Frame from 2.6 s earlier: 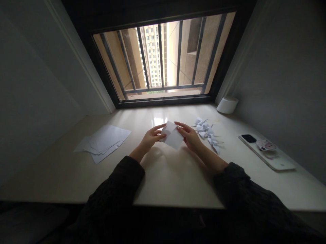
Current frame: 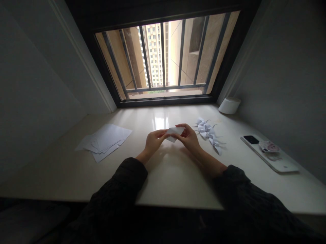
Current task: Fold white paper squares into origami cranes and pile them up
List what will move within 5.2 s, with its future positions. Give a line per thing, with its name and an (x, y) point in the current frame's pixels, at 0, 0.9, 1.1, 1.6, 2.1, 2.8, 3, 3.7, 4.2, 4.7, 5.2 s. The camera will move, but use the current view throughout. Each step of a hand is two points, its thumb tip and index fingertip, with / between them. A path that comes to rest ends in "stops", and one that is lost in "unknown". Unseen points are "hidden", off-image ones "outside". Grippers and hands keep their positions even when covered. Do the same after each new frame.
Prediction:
left hand: (170, 135)/(170, 131) (167, 132)/(169, 130) (168, 132)/(170, 131) (165, 130)/(166, 128) (167, 131)/(168, 129) (171, 134)/(173, 135) (172, 134)/(173, 136) (172, 135)/(172, 136) (172, 135)/(173, 136) (169, 132)/(170, 134) (168, 132)/(169, 132)
right hand: (173, 135)/(176, 127) (169, 140)/(169, 129) (169, 141)/(168, 130) (172, 136)/(171, 135) (175, 132)/(175, 131) (176, 131)/(175, 129) (176, 131)/(175, 130) (174, 133)/(175, 128) (174, 133)/(175, 130) (173, 134)/(174, 136) (173, 135)/(174, 138)

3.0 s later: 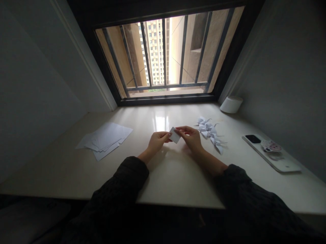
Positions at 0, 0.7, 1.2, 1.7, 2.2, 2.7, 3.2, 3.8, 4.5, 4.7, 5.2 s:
left hand: (172, 133)/(174, 135) (173, 134)/(173, 135) (172, 134)/(173, 135) (170, 131)/(171, 133) (169, 131)/(170, 131) (169, 131)/(170, 130) (168, 130)/(170, 132) (173, 134)/(173, 137) stops
right hand: (177, 130)/(176, 129) (175, 132)/(176, 127) (175, 132)/(176, 129) (174, 133)/(175, 135) (174, 134)/(175, 137) (173, 135)/(174, 138) (173, 134)/(174, 138) (175, 131)/(177, 136) (175, 135)/(177, 138) (177, 133)/(176, 136) (177, 130)/(176, 133)

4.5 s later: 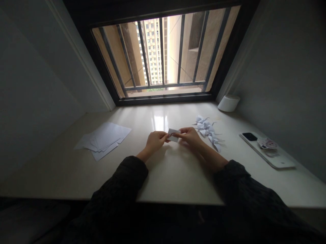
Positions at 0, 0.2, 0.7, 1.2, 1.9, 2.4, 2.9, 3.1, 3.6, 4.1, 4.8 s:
white origami paper: (173, 135) (172, 135) (172, 134) (174, 133) (173, 131) (170, 126) stops
left hand: (171, 135)/(171, 138) (170, 134)/(170, 137) (171, 134)/(171, 137) (174, 135)/(175, 136) (172, 134)/(170, 138) (169, 130)/(170, 134) (169, 129)/(170, 133) (168, 129)/(168, 133) (171, 132)/(170, 135) (170, 130)/(169, 136) (166, 127)/(166, 136)
right hand: (174, 134)/(176, 136) (175, 131)/(175, 135) (176, 129)/(175, 132) (178, 128)/(178, 131) (180, 125)/(177, 128) (171, 133)/(172, 135) (172, 131)/(173, 135) (174, 130)/(171, 133) (175, 128)/(175, 132) (171, 133)/(171, 134) (170, 134)/(173, 136)

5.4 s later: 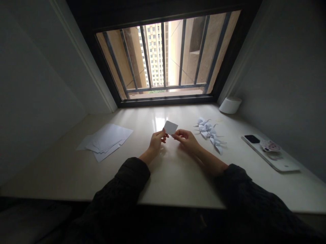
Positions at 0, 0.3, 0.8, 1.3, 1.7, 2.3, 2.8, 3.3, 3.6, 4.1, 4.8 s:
left hand: (166, 128)/(168, 137) (155, 124)/(161, 124) (169, 131)/(168, 131) (168, 130)/(166, 130) (169, 131)/(166, 130) (172, 133)/(171, 126) (170, 131)/(169, 129) (170, 132)/(168, 130) (169, 132)/(168, 130) (169, 131)/(168, 129) (172, 133)/(170, 128)
right hand: (173, 136)/(174, 138) (174, 135)/(177, 138) (177, 133)/(178, 135) (171, 141)/(171, 132) (172, 139)/(171, 132) (178, 130)/(178, 133) (176, 133)/(175, 129) stops

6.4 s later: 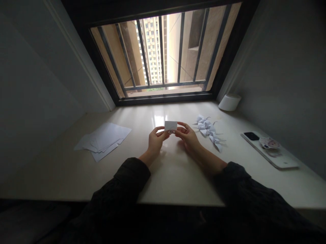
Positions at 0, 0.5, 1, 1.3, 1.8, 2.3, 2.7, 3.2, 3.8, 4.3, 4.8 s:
white origami paper: (171, 127) (172, 127) (171, 128) (174, 127) (174, 132) (172, 131) (175, 131) (174, 130) (169, 129) stops
left hand: (170, 131)/(165, 129) (172, 131)/(167, 128) (170, 130)/(166, 127) (172, 132)/(169, 129) (172, 132)/(168, 127) (173, 134)/(170, 127) (177, 139)/(175, 127) (175, 139)/(173, 129) (168, 130)/(168, 128) stops
right hand: (174, 131)/(178, 124) (174, 131)/(177, 127) (175, 131)/(176, 125) (179, 126)/(181, 122) (179, 129)/(176, 128) (175, 130)/(177, 124) (177, 128)/(179, 126) (176, 129)/(177, 127) (172, 136)/(171, 129) (173, 133)/(174, 130) (175, 130)/(176, 127)

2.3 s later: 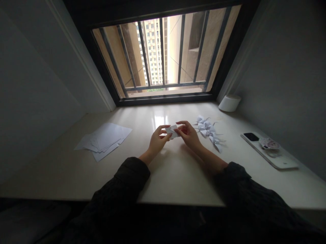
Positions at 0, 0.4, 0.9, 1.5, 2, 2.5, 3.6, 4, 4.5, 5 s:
left hand: (173, 135)/(170, 128) (177, 140)/(175, 128) (175, 139)/(174, 129) (168, 130)/(168, 128) (168, 130)/(168, 130) (168, 130)/(168, 128) (168, 129)/(166, 131) (170, 131)/(160, 130) (170, 130)/(162, 128) (172, 133)/(171, 131)
right hand: (175, 130)/(177, 124) (177, 128)/(179, 127) (177, 129)/(177, 128) (172, 136)/(171, 129) (173, 133)/(174, 130) (175, 130)/(176, 128) (175, 131)/(176, 127) (175, 131)/(176, 128) (176, 131)/(176, 128) (174, 133)/(174, 127)

